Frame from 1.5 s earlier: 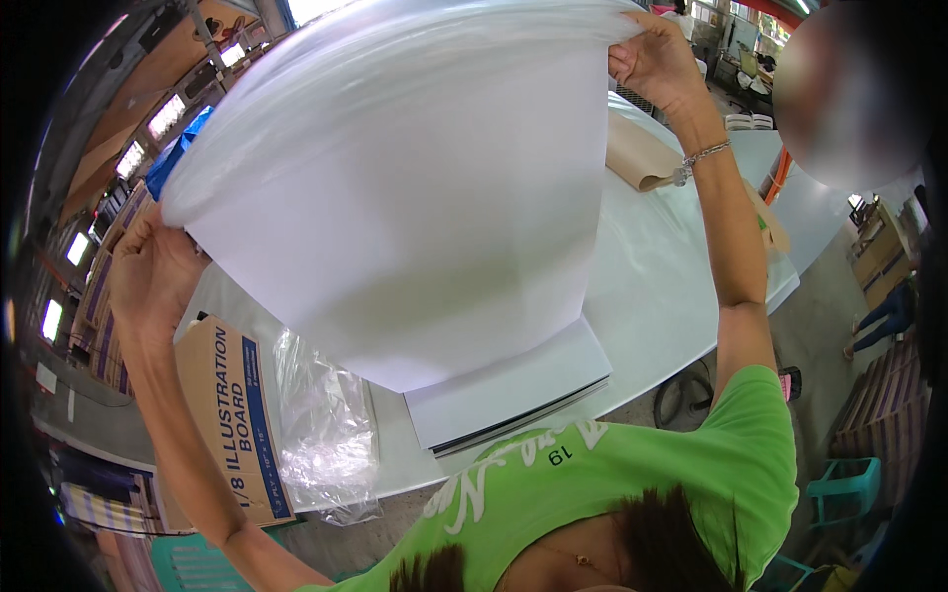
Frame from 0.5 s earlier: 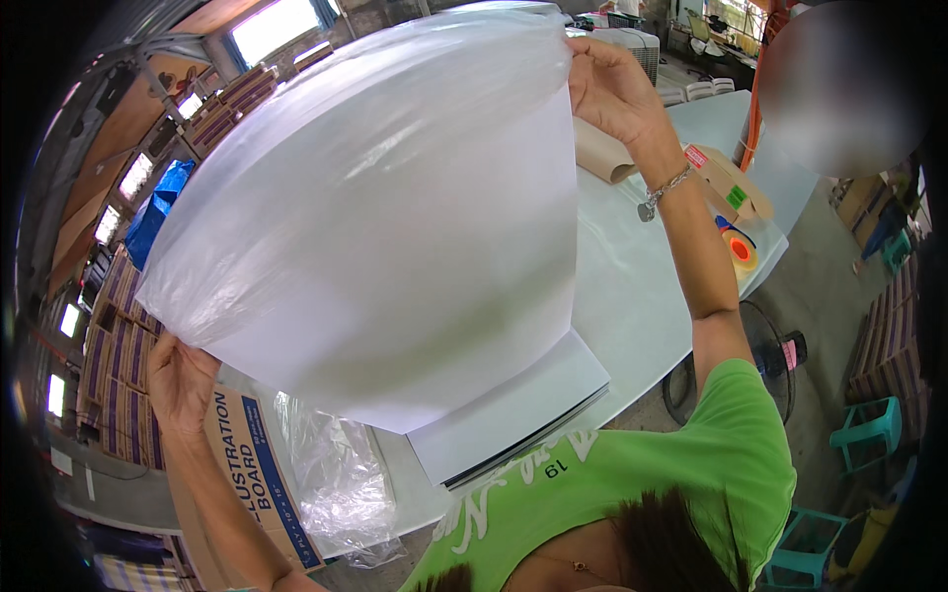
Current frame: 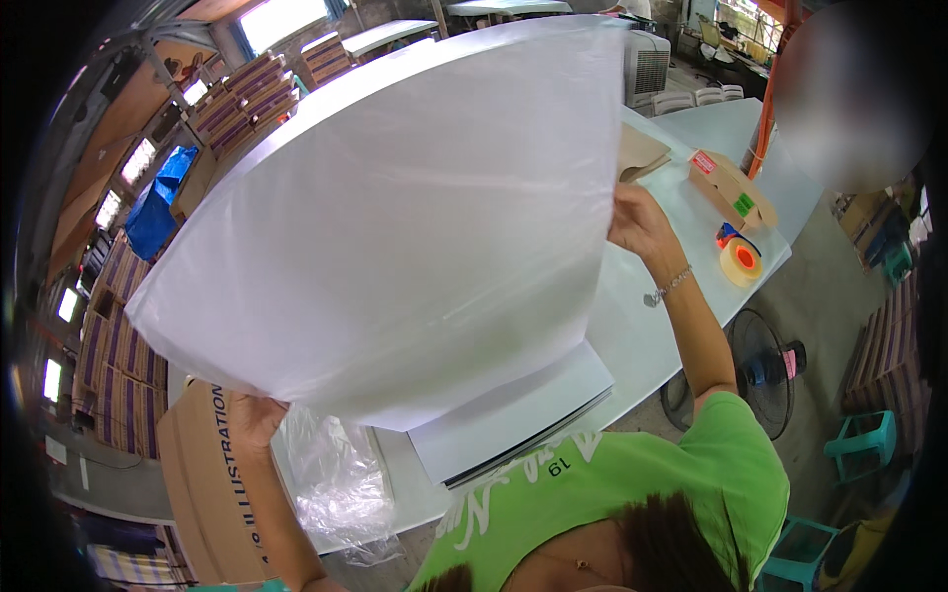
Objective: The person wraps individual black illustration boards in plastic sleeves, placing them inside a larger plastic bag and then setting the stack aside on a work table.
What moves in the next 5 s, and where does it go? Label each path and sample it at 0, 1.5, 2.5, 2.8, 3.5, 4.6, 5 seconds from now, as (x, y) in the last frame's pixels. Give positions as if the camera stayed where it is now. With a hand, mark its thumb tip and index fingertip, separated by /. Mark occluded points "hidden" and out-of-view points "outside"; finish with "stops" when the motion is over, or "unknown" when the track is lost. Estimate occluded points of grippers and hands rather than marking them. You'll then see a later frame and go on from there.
white-faced illustration board: (407, 237) (437, 273) (496, 357) (577, 326) (619, 273) (525, 365) (525, 365)
clear plastic sleeve: (393, 207) (438, 267) (496, 355) (577, 324) (615, 271) (524, 364) (524, 364)
clear plastic sleeve: (338, 477) (338, 477) (338, 477) (338, 477) (338, 477) (322, 463) (312, 472)
left hand: (247, 367)/(264, 351) (393, 445)/(391, 435) (437, 478)/(434, 468) (493, 443)/(493, 432) (562, 412)/(559, 400) (353, 512)/(337, 509) (360, 513)/(354, 511)
right hand: (601, 192)/(572, 181) (593, 336)/(589, 320) (615, 402)/(614, 386) (687, 356)/(685, 340) (722, 279)/(719, 271) (420, 407)/(406, 410) (395, 519)/(383, 518)

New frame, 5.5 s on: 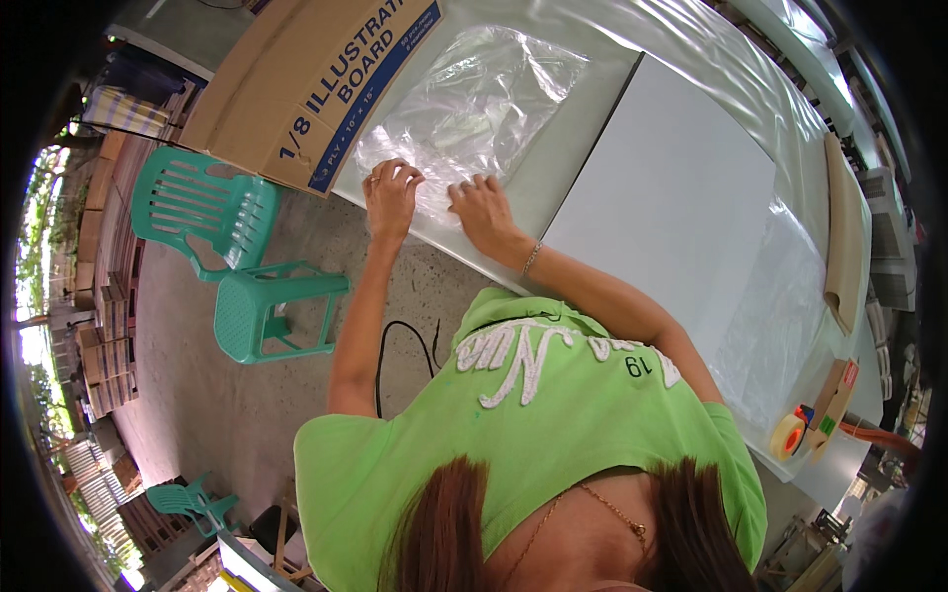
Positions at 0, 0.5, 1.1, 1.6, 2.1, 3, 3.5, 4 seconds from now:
clear plastic sleeve: (471, 115) (470, 117) (475, 112) (473, 111) (475, 109) (481, 78) (656, 131) (698, 265)
left hand: (418, 180)/(414, 171) (427, 171)/(423, 152) (408, 156)/(416, 131) (411, 171)/(409, 151) (421, 158)/(418, 148) (483, 177)/(462, 148) (411, 83)/(399, 74) (810, 218)/(746, 222)
right hand: (457, 206)/(455, 198) (475, 191)/(459, 166) (450, 186)/(440, 174) (446, 163)/(445, 165) (431, 157)/(433, 149) (596, 43)/(573, 44) (844, 241)/(829, 227) (835, 330)/(827, 315)

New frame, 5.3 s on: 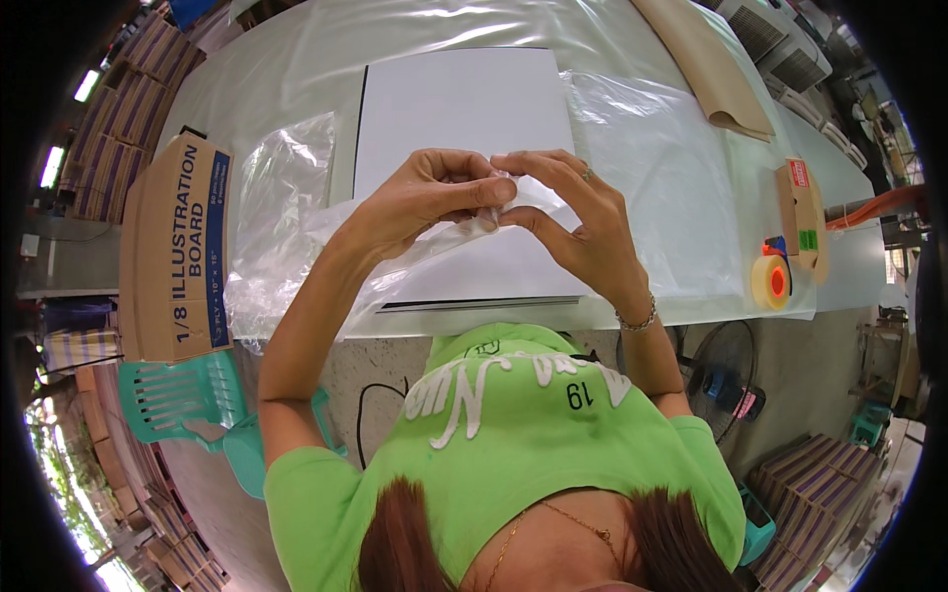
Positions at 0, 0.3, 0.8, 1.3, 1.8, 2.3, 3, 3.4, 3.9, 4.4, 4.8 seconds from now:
clear plastic sleeve: (422, 237) (401, 188) (435, 164) (396, 167) (415, 283) (395, 275) (437, 286) (403, 301) (470, 238) (462, 217) (376, 217)
left hand: (507, 182)/(500, 193) (477, 165)/(485, 181) (414, 157)/(432, 172) (478, 191)/(481, 184) (460, 192)/(472, 211) (433, 183)/(456, 183) (347, 145)/(380, 155) (281, 160)/(309, 155) (342, 248)/(363, 231) (296, 194)/(308, 172) (234, 196)/(239, 177)
right hand: (510, 215)/(504, 163) (507, 186)/(501, 173) (598, 153)/(593, 144) (498, 144)/(499, 154) (519, 135)/(508, 166) (493, 128)/(492, 153) (474, 262)/(467, 251) (497, 272)/(461, 258) (689, 206)/(669, 177) (667, 250)/(628, 221) (546, 256)/(527, 253)

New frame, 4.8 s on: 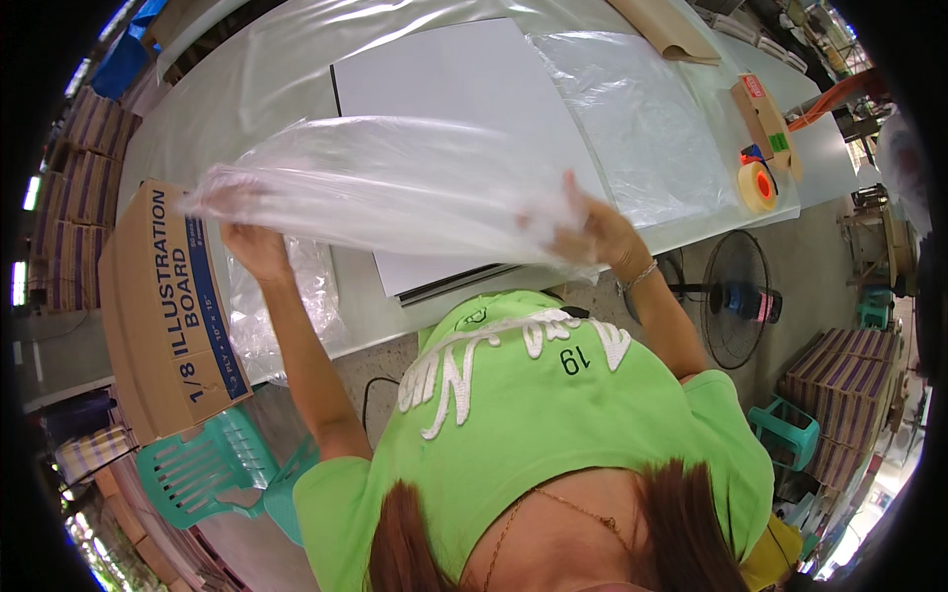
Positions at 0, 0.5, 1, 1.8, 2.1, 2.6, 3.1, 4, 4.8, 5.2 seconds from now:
clear plastic sleeve: (407, 185) (488, 232) (514, 277) (513, 263) (498, 233) hidden hidden hidden outside outside
black and white illustration board: (459, 141) (459, 141) (482, 168) (475, 166) (464, 148) (375, 16) (389, 32) outside outside outside
left hand: (228, 209)/(232, 185) (349, 270)/(344, 255) (395, 330)/(386, 268) (381, 332)/(375, 277) (336, 270)/(333, 245) unknown
right hand: (587, 189)/(563, 194) (625, 226)/(615, 212) (624, 252)/(615, 203) (640, 232)/(626, 185) (646, 180)/(637, 153) outside unknown

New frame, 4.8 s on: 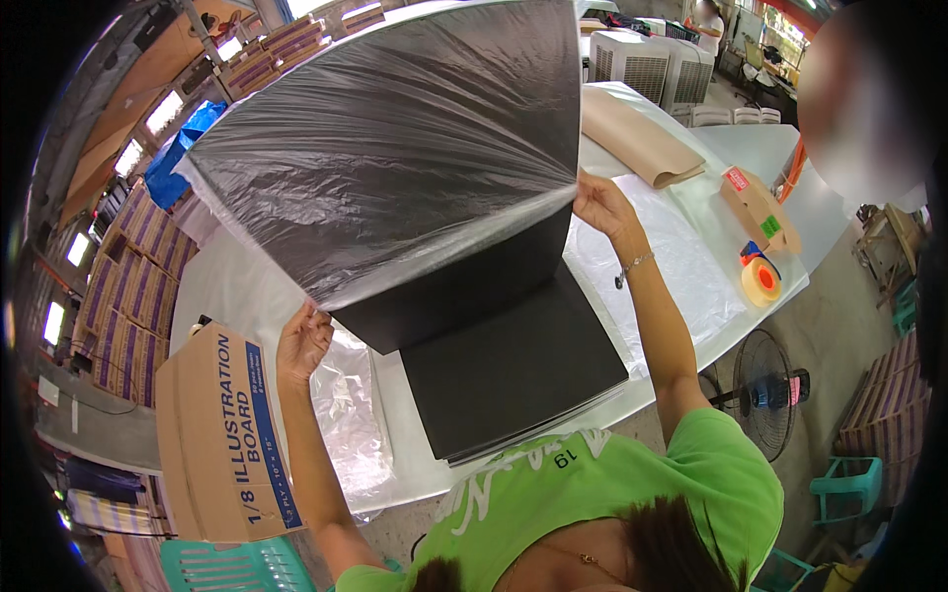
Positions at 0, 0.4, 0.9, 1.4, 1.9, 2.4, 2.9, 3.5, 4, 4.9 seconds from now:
clear plastic sleeve: (400, 155) (420, 170) (451, 303) (625, 450) (642, 458) (449, 193) (640, 260) (647, 268) (647, 273) (663, 287)
black and white illustration board: (415, 185) (423, 177) (457, 312) (625, 451) (642, 459) (448, 197) (639, 266) (647, 274) (647, 278) (662, 290)
left hand: (304, 302)/(309, 302) (322, 336)/(320, 340) (351, 444)/(351, 437) (377, 424)/(382, 417) (380, 429)/(382, 419) (398, 368)/(386, 346) (612, 312)/(579, 286) (608, 312)/(577, 295) (611, 322)/(583, 304) (448, 415)/(413, 389)
right hand: (572, 168)/(557, 150) (596, 218)/(589, 184) (649, 311)/(634, 291) (620, 314)/(620, 296) (609, 330)/(610, 318) (610, 305)/(607, 298) (713, 278)/(715, 268) (713, 279)/(717, 267) (714, 283)/(718, 272) (612, 371)/(615, 351)

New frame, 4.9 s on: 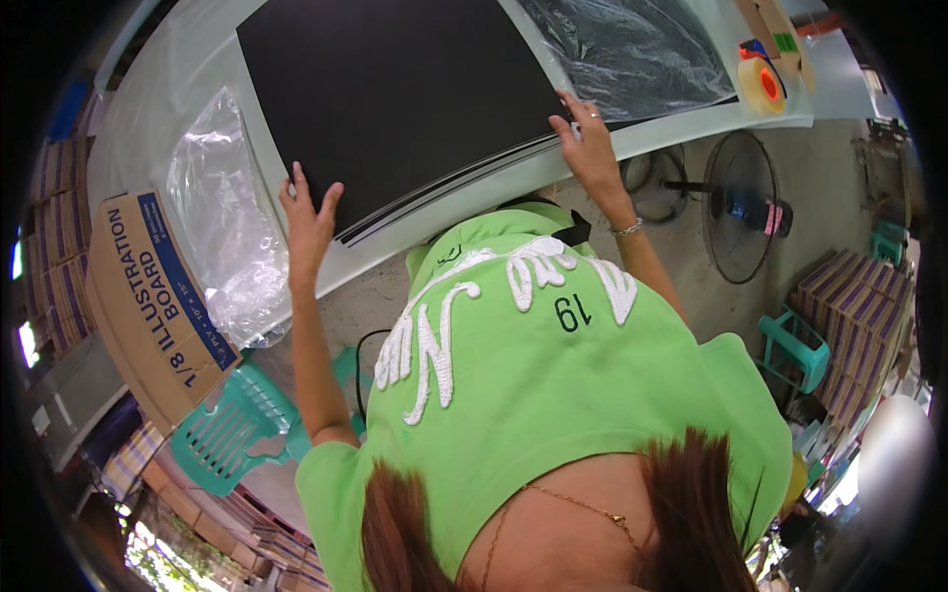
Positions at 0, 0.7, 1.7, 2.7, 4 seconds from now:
left hand: (336, 184)/(295, 164) (551, 134)/(568, 100) (549, 127)/(556, 110) (553, 122)/(556, 110) (553, 120)/(559, 110)
right hand: (553, 117)/(558, 93) (622, 130)/(652, 134) (616, 134)/(643, 132) stops

